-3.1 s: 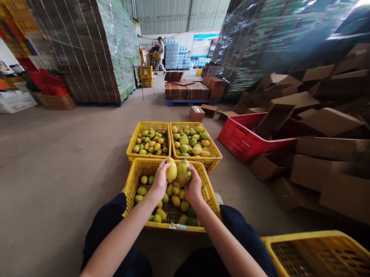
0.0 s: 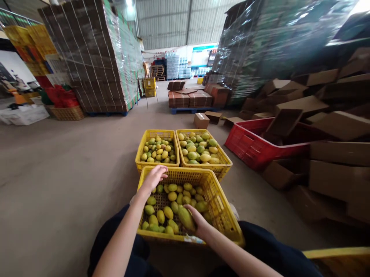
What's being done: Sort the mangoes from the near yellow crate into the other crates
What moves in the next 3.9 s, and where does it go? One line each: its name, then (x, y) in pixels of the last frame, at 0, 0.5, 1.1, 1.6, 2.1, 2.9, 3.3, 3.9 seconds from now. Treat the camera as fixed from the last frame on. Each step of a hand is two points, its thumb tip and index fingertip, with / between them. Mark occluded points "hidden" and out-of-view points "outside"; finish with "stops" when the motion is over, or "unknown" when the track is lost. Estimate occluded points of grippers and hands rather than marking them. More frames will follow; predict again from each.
large yellow-green mango: (186, 218) (204, 137) stops
bright yellow-green mango: hidden hidden hidden hidden (194, 204) (236, 187) (234, 197) (250, 205)
left hand: (165, 169)/(168, 169) (167, 168)/(169, 166) (172, 196)/(170, 195) (174, 207)/(171, 201) (165, 205)/(163, 198) (173, 228)/(170, 224) unknown

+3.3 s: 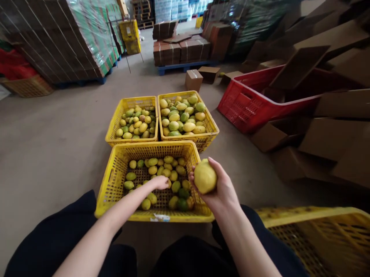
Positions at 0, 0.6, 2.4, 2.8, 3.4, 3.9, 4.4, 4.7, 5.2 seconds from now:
bright yellow-green mango: (205, 177) (227, 183) hidden (138, 178) (136, 182) (143, 170) (151, 168) (150, 168) (146, 169)
pale yellow mango: hidden hidden (118, 179) (117, 180) (112, 186) (124, 169) (120, 176) (121, 173) (122, 167)
right hand: (206, 158)/(202, 161) (226, 167)/(221, 167) unknown

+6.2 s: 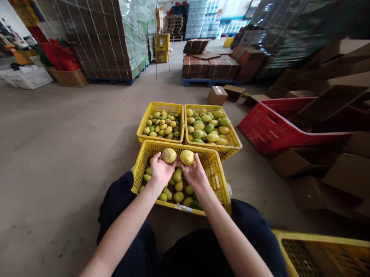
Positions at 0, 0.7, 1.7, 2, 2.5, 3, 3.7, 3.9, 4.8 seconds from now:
bright yellow-green mango: (187, 158) (186, 160) (186, 172) (181, 162) (189, 164) (183, 162) (178, 168) (176, 168) (194, 171)
pale yellow mango: (169, 155) (171, 156) (169, 170) (167, 159) (163, 161) (158, 153) (161, 165) (161, 164) (165, 165)
left hand: (161, 151)/(168, 148) (162, 151)/(169, 147) (163, 153)/(164, 157) (161, 153)/(166, 150) (159, 152)/(164, 147) (150, 147)/(162, 145) (165, 174)/(163, 159) (166, 174)/(163, 157) (161, 154)/(165, 152)
right hand: (193, 152)/(188, 150) (194, 154)/(189, 152) (193, 158)/(188, 159) (189, 155)/(183, 153) (196, 154)/(189, 151) (190, 155)/(187, 152) (176, 167)/(180, 158) (172, 170)/(179, 158) (200, 156)/(194, 150)

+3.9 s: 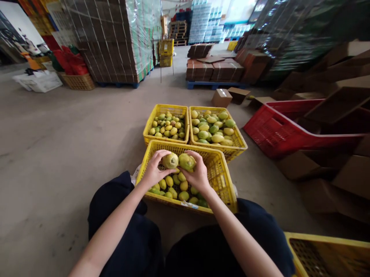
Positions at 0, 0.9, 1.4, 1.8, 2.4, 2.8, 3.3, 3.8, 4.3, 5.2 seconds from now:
bright yellow-green mango: (187, 162) (196, 165) (194, 165) (201, 162) (198, 163) (198, 165) (183, 185) (181, 115) stops
pale yellow mango: (170, 161) (173, 162) (167, 161) (167, 162) (169, 162) (171, 162) (163, 157) (156, 153) (160, 156) hidden
left hand: (175, 170)/(171, 154) (169, 152)/(173, 150) (164, 152)/(167, 149) (163, 154)/(167, 149) (165, 154)/(168, 146) (168, 154)/(170, 147) (158, 152)/(161, 146) (150, 147)/(153, 142) (154, 150)/(158, 145) unknown
right hand: (180, 167)/(187, 155) (207, 154)/(201, 148) (203, 154)/(196, 150) (211, 153)/(205, 147) (209, 154)/(204, 147) (207, 155)/(203, 149) (182, 178)/(181, 178) (179, 114)/(178, 116) (186, 162)/(184, 161) (240, 155)/(243, 154)

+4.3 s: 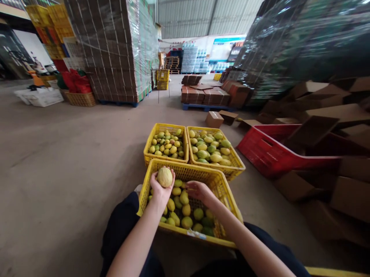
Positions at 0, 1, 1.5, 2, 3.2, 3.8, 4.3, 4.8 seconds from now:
bright yellow mango: hidden hidden hidden hidden (153, 184) (140, 182) (142, 184) (142, 177)
right hand: (190, 184)/(188, 183) (244, 178)/(247, 177) (237, 184)/(240, 181) (234, 185)/(235, 183) (214, 184)/(214, 180) (212, 200)/(211, 201) (182, 213)/(182, 213) (150, 217)/(151, 214)

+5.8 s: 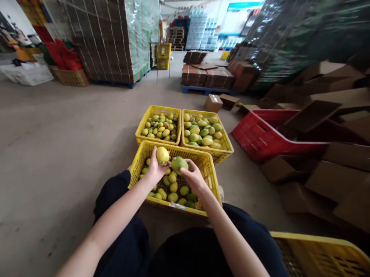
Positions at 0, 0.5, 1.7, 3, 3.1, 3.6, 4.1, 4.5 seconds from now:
bright yellow mango: (162, 155) (181, 164) (181, 161) (175, 164) (176, 164) (176, 161) (177, 162) (175, 164)
green mango: (179, 165) (196, 164) (198, 166) (191, 168) (192, 167) (193, 165) (193, 165) (190, 170)
left hand: (158, 146)/(166, 151) (185, 165)/(182, 161) (178, 157)/(180, 163) (172, 152)/(177, 159) (176, 153)/(177, 159) (185, 174)/(178, 155) (182, 171)/(180, 153) (176, 155)/(176, 163)
right hand: (182, 169)/(183, 163) (195, 163)/(195, 161) (206, 163)/(197, 163) (196, 164)/(190, 162) (196, 164)/(191, 162) (188, 173)/(195, 157) (187, 174)/(193, 156) (193, 165)/(185, 163)

